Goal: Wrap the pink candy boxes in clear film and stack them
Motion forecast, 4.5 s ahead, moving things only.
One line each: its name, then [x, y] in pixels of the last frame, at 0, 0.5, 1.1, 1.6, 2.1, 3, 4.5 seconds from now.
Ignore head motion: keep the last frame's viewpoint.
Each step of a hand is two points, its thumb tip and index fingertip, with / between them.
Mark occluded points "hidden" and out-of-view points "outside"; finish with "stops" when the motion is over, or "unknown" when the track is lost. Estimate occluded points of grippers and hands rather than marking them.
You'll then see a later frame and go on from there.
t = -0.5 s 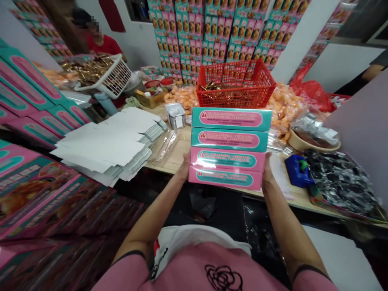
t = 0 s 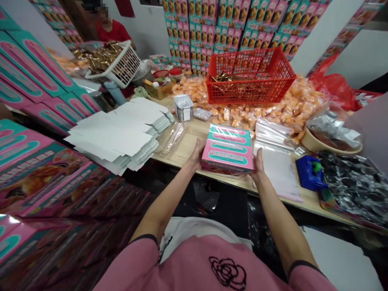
film-wrapped bundle of pink and teal boxes: [228, 150] [228, 151] [233, 142] [224, 147] [222, 146] [230, 149] [229, 150]
left hand: [202, 138]/[215, 144] [203, 159]/[205, 147] [207, 150]/[209, 157] [192, 138]/[192, 134] [234, 184]/[219, 162] [218, 132]/[211, 125] [216, 130]/[214, 128]
right hand: [260, 147]/[239, 148] [251, 162]/[250, 153] [251, 135]/[255, 146] [264, 133]/[261, 131] unknown

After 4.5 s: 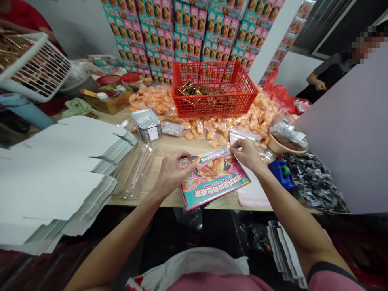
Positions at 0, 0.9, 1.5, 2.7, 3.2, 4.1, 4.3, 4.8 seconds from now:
left hand: [195, 163]/[192, 158] [196, 163]/[190, 160] [186, 161]/[184, 164] [183, 162]/[181, 164] [186, 162]/[180, 157] [182, 163]/[181, 160] [180, 162]/[181, 162] [177, 163]/[181, 167]

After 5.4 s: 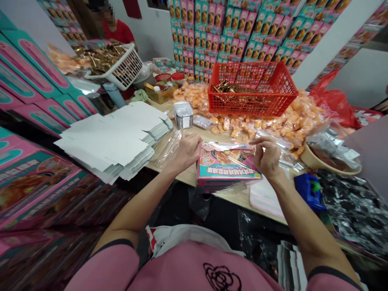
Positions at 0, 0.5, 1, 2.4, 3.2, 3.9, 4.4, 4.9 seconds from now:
left hand: [199, 144]/[200, 147] [199, 139]/[197, 142] [199, 138]/[197, 142] [200, 140]/[198, 142] [199, 138]/[198, 141] [198, 141]/[198, 142] [197, 139]/[196, 137] [229, 174]/[227, 149]
right hand: [257, 147]/[256, 149] [250, 138]/[253, 142] [249, 141]/[252, 144] [249, 145]/[251, 148] [250, 143]/[253, 146] [249, 146]/[251, 149] [252, 146]/[256, 148] [259, 141]/[262, 142]

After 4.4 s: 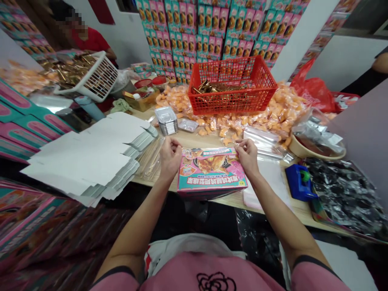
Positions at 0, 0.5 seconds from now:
left hand: [179, 147]/[178, 146] [214, 181]/[211, 153]
right hand: [236, 147]/[241, 148] [242, 142]/[246, 141]

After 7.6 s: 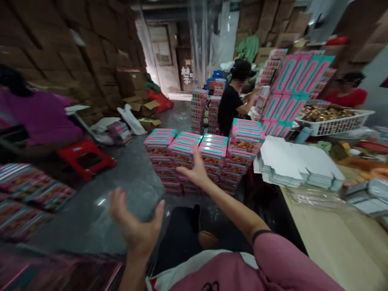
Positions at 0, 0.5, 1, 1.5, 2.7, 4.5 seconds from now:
stack of four pink and teal boxes: [246, 137] [247, 133] [262, 121] outside outside outside
left hand: [165, 194]/[130, 181] [235, 149]/[225, 134] [249, 139]/[243, 130] [370, 212]/[363, 198] unknown
right hand: [175, 170]/[189, 145] [256, 148]/[258, 136] [268, 143]/[271, 134] outside outside unknown

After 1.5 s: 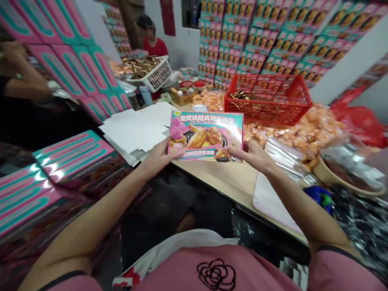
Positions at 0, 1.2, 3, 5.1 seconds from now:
stack of four pink and teal boxes: [206, 137] [237, 156] stops
clear plastic film bag: [280, 182] [285, 183] [339, 183] outside
right hand: [228, 150]/[227, 150] [273, 188]/[274, 192] outside unknown

